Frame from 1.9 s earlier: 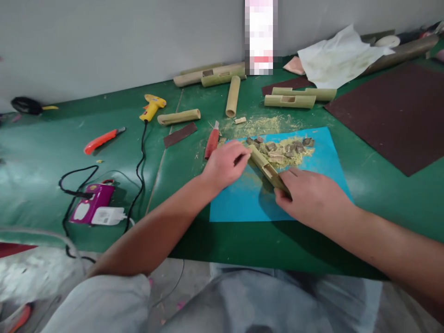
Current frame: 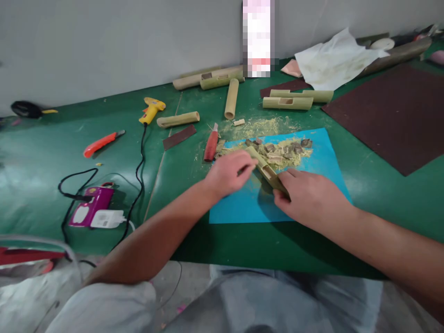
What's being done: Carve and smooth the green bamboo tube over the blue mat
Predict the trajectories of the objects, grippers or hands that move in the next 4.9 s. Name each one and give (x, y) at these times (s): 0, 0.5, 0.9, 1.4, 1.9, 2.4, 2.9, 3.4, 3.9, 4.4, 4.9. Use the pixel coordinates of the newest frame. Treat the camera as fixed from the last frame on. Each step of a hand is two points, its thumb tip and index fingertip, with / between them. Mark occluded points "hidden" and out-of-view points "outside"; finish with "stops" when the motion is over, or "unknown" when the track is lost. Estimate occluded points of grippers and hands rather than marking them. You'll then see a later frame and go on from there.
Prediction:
small dark piece of sandpaper: (243, 170) (240, 163) (248, 179) (246, 177) (247, 182) (246, 174) (247, 176) (241, 165) (241, 165) (241, 165) (239, 162)

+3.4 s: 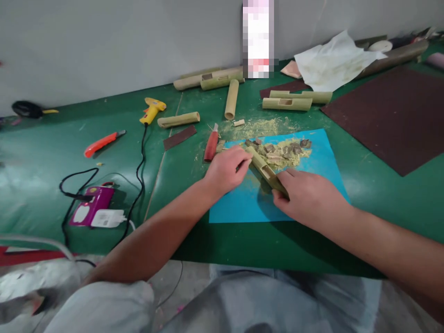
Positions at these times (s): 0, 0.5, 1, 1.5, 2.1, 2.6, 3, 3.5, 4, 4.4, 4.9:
small dark piece of sandpaper: (241, 166) (241, 165) (241, 165) (238, 162) (240, 166) (244, 171) (242, 164) (245, 170) (247, 175) (242, 166) (240, 167)
left hand: (248, 155)/(249, 158) (248, 157)/(250, 161) (248, 157)/(249, 160) (248, 156)/(249, 160) (247, 156)/(249, 159) (251, 159)/(253, 163) (252, 161)/(254, 165) (252, 161)/(255, 164) (253, 162)/(255, 166) (253, 164)/(256, 167) (251, 164)/(252, 167)

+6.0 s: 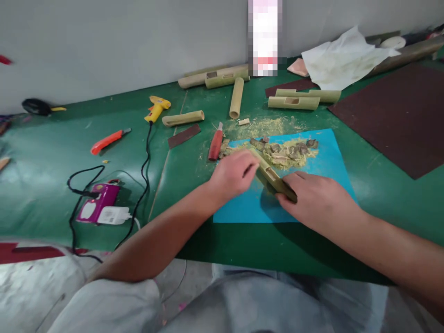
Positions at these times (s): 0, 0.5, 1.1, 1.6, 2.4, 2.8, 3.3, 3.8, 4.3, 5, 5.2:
small dark piece of sandpaper: (247, 170) (242, 162) (250, 175) hidden hidden hidden hidden hidden hidden hidden hidden
left hand: (256, 164)/(257, 169) (256, 164)/(258, 168) (259, 166)/(261, 169) (267, 181)/(267, 185) (265, 185)/(263, 189) (266, 185)/(263, 190) (265, 184)/(266, 185) (266, 186)/(266, 189) (267, 186)/(263, 193) (271, 187)/(269, 190) (262, 179)/(264, 179)

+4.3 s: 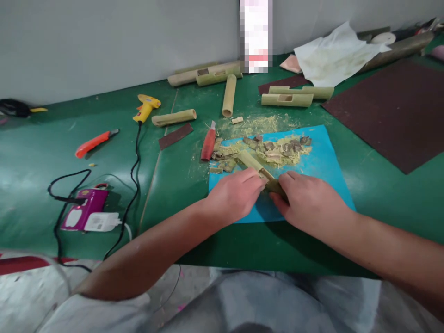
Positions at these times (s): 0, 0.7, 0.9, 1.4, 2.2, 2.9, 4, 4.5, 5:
small dark piece of sandpaper: hidden hidden hidden (242, 177) (237, 166) (239, 167) (232, 159) (231, 158) (241, 172)
left hand: (263, 185)/(259, 192) (266, 186)/(264, 189) (257, 178)/(260, 178) (248, 165)/(252, 165) (243, 157)/(247, 159) (250, 163)/(252, 166) (246, 160)/(249, 162) (245, 159)/(248, 162) (248, 162)/(250, 166)

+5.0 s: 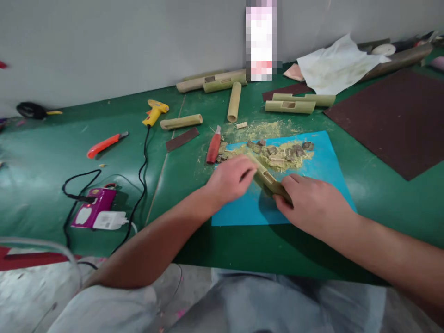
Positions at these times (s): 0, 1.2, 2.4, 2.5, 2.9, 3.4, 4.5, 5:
small dark piece of sandpaper: (245, 175) (243, 170) (242, 168) (239, 163) (235, 164) (238, 166) (246, 177) (239, 169)
left hand: (252, 166)/(254, 169) (252, 164)/(253, 169) (250, 163)/(252, 164) (247, 160)/(249, 160) (250, 164)/(251, 169) (252, 165)/(251, 171) (251, 166)/(250, 174) (248, 162)/(247, 169)

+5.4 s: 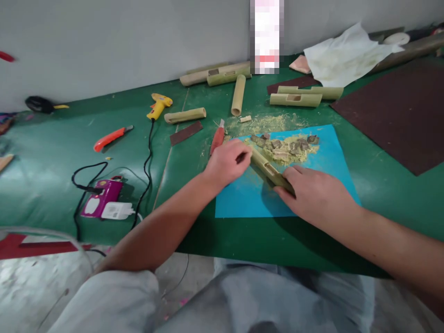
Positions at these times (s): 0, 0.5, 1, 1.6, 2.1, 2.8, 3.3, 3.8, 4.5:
small dark piece of sandpaper: (241, 157) (241, 155) (249, 166) (243, 158) (247, 164) (256, 176) (242, 156) (244, 157) (247, 160)
left hand: (254, 160)/(254, 166) (255, 160)/(254, 167) (254, 159)/(255, 166) (257, 161)/(256, 167) (257, 161)/(259, 164) (262, 165)/(263, 167) (257, 160)/(258, 164) (264, 169)/(262, 174) (262, 164)/(262, 171)

